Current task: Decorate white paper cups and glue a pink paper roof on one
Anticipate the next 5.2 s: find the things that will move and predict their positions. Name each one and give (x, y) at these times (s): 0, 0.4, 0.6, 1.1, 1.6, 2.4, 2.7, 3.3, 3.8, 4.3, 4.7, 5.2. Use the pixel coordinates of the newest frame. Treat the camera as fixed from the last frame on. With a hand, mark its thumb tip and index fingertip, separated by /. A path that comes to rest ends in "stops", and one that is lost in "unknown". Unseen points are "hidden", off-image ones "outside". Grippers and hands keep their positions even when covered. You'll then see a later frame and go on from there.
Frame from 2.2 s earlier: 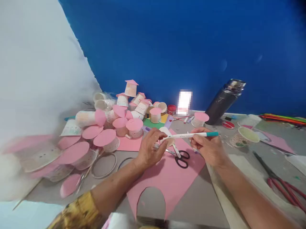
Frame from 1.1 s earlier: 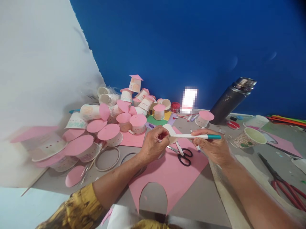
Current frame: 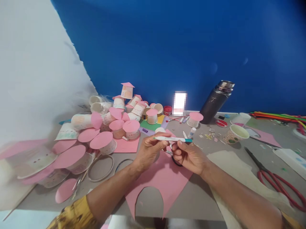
white marker with teal end: (174, 139) (154, 140) (158, 139) (162, 138) (173, 152) (173, 140) (168, 140) (172, 142) (174, 141) (176, 143) (176, 144) (176, 147)
large red-handled scissors: (265, 173) (265, 173) (265, 173) (265, 173) (261, 168) (195, 146) (187, 147) (187, 152) (189, 152) (190, 151) stops
left hand: (167, 140)/(167, 137) (159, 128)/(156, 135) (168, 136)/(160, 143) (168, 141)/(166, 144) (179, 156)/(181, 157) (181, 142)/(178, 137) (176, 141)/(177, 135) (176, 143)/(180, 140) (179, 140)/(184, 146) (183, 142)/(186, 147) (182, 142)/(187, 151) (180, 143)/(185, 139)
right hand: (176, 143)/(173, 145) (201, 134)/(204, 139) (190, 149)/(196, 153) (243, 133)/(243, 140) (266, 178)/(276, 185) (189, 153)/(191, 152) (181, 154)/(186, 149) (179, 153)/(190, 154) (182, 155)/(194, 158) (182, 154)/(193, 152) (181, 153)/(193, 152) (183, 152)/(192, 153)

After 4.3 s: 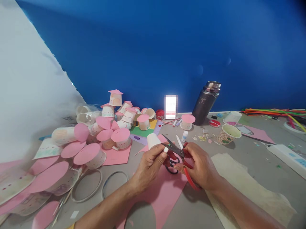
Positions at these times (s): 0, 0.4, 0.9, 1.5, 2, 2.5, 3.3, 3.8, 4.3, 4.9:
white marker with teal end: (165, 151) (165, 152) (165, 156) (165, 161) (177, 169) (235, 119) (239, 122) (237, 124) (223, 129) (194, 139)
large red-handled scissors: (183, 157) (183, 157) (184, 156) (219, 157) (229, 173) stops
left hand: (170, 151)/(176, 155) (170, 151)/(177, 159) (168, 152)/(175, 146) (170, 155)/(170, 149) (167, 152)/(167, 152) (155, 145)/(152, 149) (153, 146)/(150, 145) (152, 147)/(151, 149) (148, 145)/(149, 147) (155, 145)/(150, 144)
right hand: (174, 161)/(186, 159) (173, 160)/(185, 159) (175, 159)/(184, 160) (219, 159)/(230, 168) (180, 177)/(174, 169) (233, 117)/(237, 123) (235, 122)/(238, 126) (239, 123)/(241, 128) unknown

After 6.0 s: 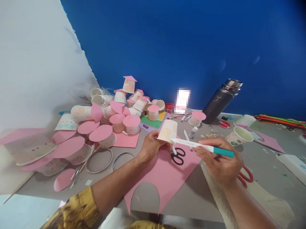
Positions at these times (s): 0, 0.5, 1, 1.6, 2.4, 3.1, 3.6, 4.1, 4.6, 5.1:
white marker with purple end: (187, 139) (187, 139) (187, 139) (187, 139) (187, 139) (187, 139) (187, 139) (187, 139) (187, 138) (191, 131)
white paper cup with orange drawing: (168, 132) (167, 132) (167, 132) (166, 135) (164, 133) (164, 130) (158, 124) (152, 119) (159, 121) (160, 124)
left hand: (170, 141)/(164, 137) (171, 143)/(166, 137) (172, 145)/(169, 138) (172, 149)/(173, 144) (171, 146)/(170, 142) (169, 144)/(169, 138) (167, 132)/(167, 131) (159, 129)/(154, 128) (162, 130)/(157, 129) (164, 133)/(162, 132)
right hand: (196, 145)/(200, 145) (197, 144)/(200, 145) (197, 144)/(200, 145) (197, 145)/(200, 146) (194, 149)/(195, 150) unknown

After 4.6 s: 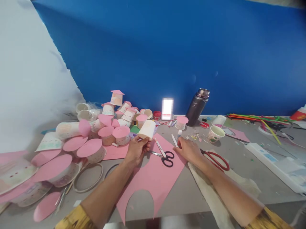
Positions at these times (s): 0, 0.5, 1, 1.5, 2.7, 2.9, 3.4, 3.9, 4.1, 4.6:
white marker with purple end: (175, 142) (172, 134) (181, 142) (173, 148) (174, 148) (174, 146) (176, 146) (175, 147) (174, 150) (176, 148)
white paper cup with orange drawing: (147, 130) (149, 132) (153, 133) (155, 135) stops
left hand: (151, 138)/(147, 137) (152, 140)/(151, 139) (151, 139)/(146, 141) (153, 140)/(147, 142) (155, 142)/(150, 144) (156, 143)/(152, 143) (158, 144)/(155, 143) (158, 147)/(157, 144) (159, 148)/(158, 145) (159, 149)/(159, 147)
right hand: (175, 148)/(178, 146) (173, 144)/(170, 136) (177, 141)/(177, 140) (169, 147)/(168, 147) stops

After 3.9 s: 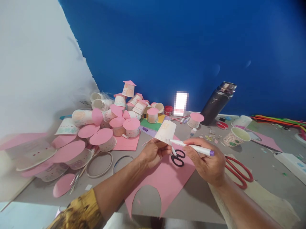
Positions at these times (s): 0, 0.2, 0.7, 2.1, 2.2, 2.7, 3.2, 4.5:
white marker with purple end: (192, 147) (190, 150) (193, 148) (194, 152) (194, 152) (194, 155) (204, 146) (215, 127)
white paper cup with orange drawing: (166, 132) (165, 133) (166, 132) (166, 133) (164, 134) (162, 134) (165, 135) (174, 128)
left hand: (169, 143)/(168, 141) (170, 144)/(169, 141) (170, 146)/(170, 144) (172, 145)/(169, 151) (172, 147)/(168, 153) (172, 147)/(168, 155) (173, 147)/(169, 155) (167, 136)/(166, 139)
right hand: (185, 146)/(184, 146) (185, 148)/(183, 147) (186, 147)/(184, 147) (188, 152)/(185, 150) (188, 152)/(185, 151) (187, 155)/(184, 154) (195, 147)/(192, 141) (206, 131)/(205, 120)

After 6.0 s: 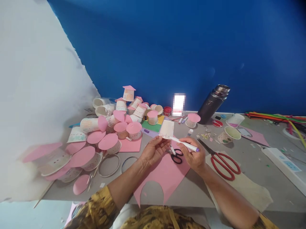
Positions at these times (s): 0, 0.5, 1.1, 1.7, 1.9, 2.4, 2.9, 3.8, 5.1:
white marker with purple end: (184, 144) (184, 143) (184, 145) (187, 145) (190, 142) (189, 142) (190, 143) (187, 145) (187, 145)
white paper cup with orange drawing: (167, 130) (168, 130) (168, 131) (168, 130) (167, 130) (167, 130) (167, 130) (169, 131) (173, 135)
left hand: (164, 137)/(162, 137) (164, 138)/(164, 138) (162, 138)/(163, 137) (161, 138)/(161, 136) (160, 137)/(160, 136) (160, 138)/(160, 136) (160, 137)/(159, 136) (166, 139)/(165, 141) (167, 145)/(169, 147)
right hand: (180, 143)/(178, 143) (179, 143)/(178, 143) (180, 143)/(179, 144) (182, 142)/(182, 144) (186, 141)/(185, 141) (184, 141)/(183, 142) (186, 141)/(185, 142) (183, 144)/(182, 144) (181, 143)/(180, 144)

